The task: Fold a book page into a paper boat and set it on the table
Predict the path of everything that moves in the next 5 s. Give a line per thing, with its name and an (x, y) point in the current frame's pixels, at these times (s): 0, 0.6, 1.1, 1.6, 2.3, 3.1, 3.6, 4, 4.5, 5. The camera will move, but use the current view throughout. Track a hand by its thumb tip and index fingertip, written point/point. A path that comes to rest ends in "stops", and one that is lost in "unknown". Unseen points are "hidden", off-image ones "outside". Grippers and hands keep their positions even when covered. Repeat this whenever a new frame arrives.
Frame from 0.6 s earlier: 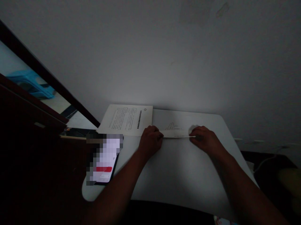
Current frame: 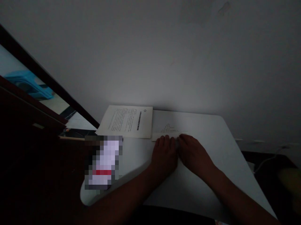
folded book page: (170, 133) (173, 132) (174, 132) (173, 133) (174, 133) (173, 129) (171, 128) (169, 127) stops
left hand: (174, 150)/(174, 139) (175, 152)/(177, 141) (176, 152)/(177, 141) (175, 152)/(175, 139) (175, 153)/(175, 139) (175, 150)/(173, 134) (174, 148)/(171, 132) (172, 146)/(171, 132) (169, 144)/(168, 132) (169, 145)/(168, 133)
right hand: (181, 148)/(176, 141) (180, 154)/(174, 141) (181, 153)/(175, 141) (179, 153)/(176, 140) (184, 147)/(185, 135) (177, 144)/(176, 133) (176, 139)/(176, 129) (174, 133)/(174, 126) (174, 130)/(169, 118) (173, 131)/(167, 118)

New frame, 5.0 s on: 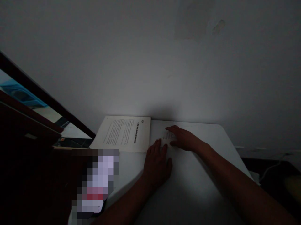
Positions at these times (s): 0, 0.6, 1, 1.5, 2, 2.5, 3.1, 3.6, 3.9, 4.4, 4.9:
folded book page: (167, 139) (167, 141) (171, 146) (177, 149) (178, 145) (178, 145) (177, 145) (178, 145) (178, 144) (174, 152) (179, 158)
left hand: (169, 159)/(167, 145) (166, 157)/(165, 145) (164, 154)/(165, 149) (168, 161)/(169, 164) (167, 156)/(168, 155) (162, 155)/(166, 153) (161, 155)/(164, 155) (168, 157)/(165, 155) (169, 154)/(168, 153) (172, 147)/(173, 143) (172, 149)/(176, 142)
right hand: (173, 142)/(166, 128) (172, 143)/(168, 135) (178, 147)/(178, 148) (181, 163)/(178, 163) (175, 160)/(171, 158) (171, 159)/(171, 157) (172, 158)/(169, 154) (175, 158)/(172, 155) (175, 158)/(173, 157) (178, 167)/(175, 166) (185, 141)/(181, 135)

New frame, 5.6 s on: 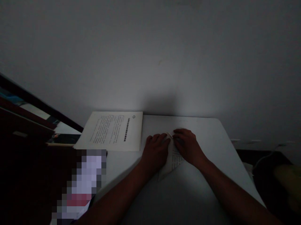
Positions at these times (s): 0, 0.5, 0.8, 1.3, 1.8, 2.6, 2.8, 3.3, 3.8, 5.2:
right hand: (175, 141)/(172, 139) (176, 141)/(172, 139) (177, 141)/(171, 139) (175, 144)/(167, 142) (174, 147)/(167, 146) (174, 140)/(174, 139) (173, 138)/(173, 138) (169, 132)/(169, 132) (169, 132)/(169, 131) (174, 141)/(174, 141)

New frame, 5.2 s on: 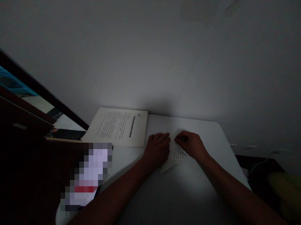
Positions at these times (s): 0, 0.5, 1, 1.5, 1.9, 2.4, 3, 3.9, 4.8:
folded book page: (175, 153) (175, 154) (171, 156) (171, 158) (170, 157) (170, 157) (172, 157) stops
left hand: (168, 146)/(172, 140) (168, 145)/(172, 140) (166, 141)/(170, 137) (168, 143)/(171, 139) (169, 145)/(171, 141) (169, 144)/(171, 141) (168, 149)/(171, 141) (168, 166)/(170, 149) (171, 154)/(173, 141)
right hand: (177, 139)/(177, 139) (171, 133)/(170, 132) (170, 142)/(169, 135) (169, 148)/(170, 136) (168, 153)/(171, 137) (167, 165)/(170, 140) (169, 167)/(171, 139) (170, 167)/(170, 139) (174, 141)/(172, 141)

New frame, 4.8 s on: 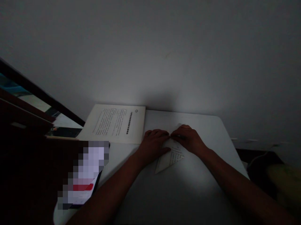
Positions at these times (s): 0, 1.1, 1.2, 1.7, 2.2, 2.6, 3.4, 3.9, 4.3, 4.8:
left hand: (169, 150)/(172, 137) (170, 152)/(171, 138) (170, 153)/(172, 138) (171, 161)/(172, 138) (171, 166)/(172, 138) (173, 164)/(172, 139) (171, 172)/(171, 140) (171, 177)/(172, 141) (170, 183)/(172, 141) (169, 186)/(168, 142)
right hand: (173, 137)/(170, 137) (178, 157)/(172, 140) (173, 150)/(171, 139) (174, 157)/(172, 144) stops

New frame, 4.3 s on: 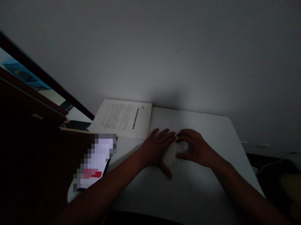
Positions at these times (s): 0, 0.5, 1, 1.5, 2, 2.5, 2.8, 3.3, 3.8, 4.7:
folded book page: (173, 153) (173, 152) (177, 145) (177, 144) (177, 144) (179, 142) (179, 143) (179, 145) (182, 148) (176, 143)
left hand: (173, 178)/(177, 138) (172, 181)/(173, 139) (169, 171)/(171, 147) (170, 155)/(168, 155) (168, 150)/(168, 146) (168, 149)/(168, 142) (169, 150)/(168, 145) (170, 151)/(170, 145) (171, 152)/(172, 150) (170, 142)/(170, 145)
right hand: (179, 156)/(177, 142) (179, 156)/(177, 142) (184, 145)/(183, 135) (184, 145)/(181, 135) (183, 145)/(182, 136) (187, 139)/(187, 127) (186, 138)/(186, 129) (185, 138)/(185, 129) (184, 136)/(184, 128) (185, 138)/(186, 131)

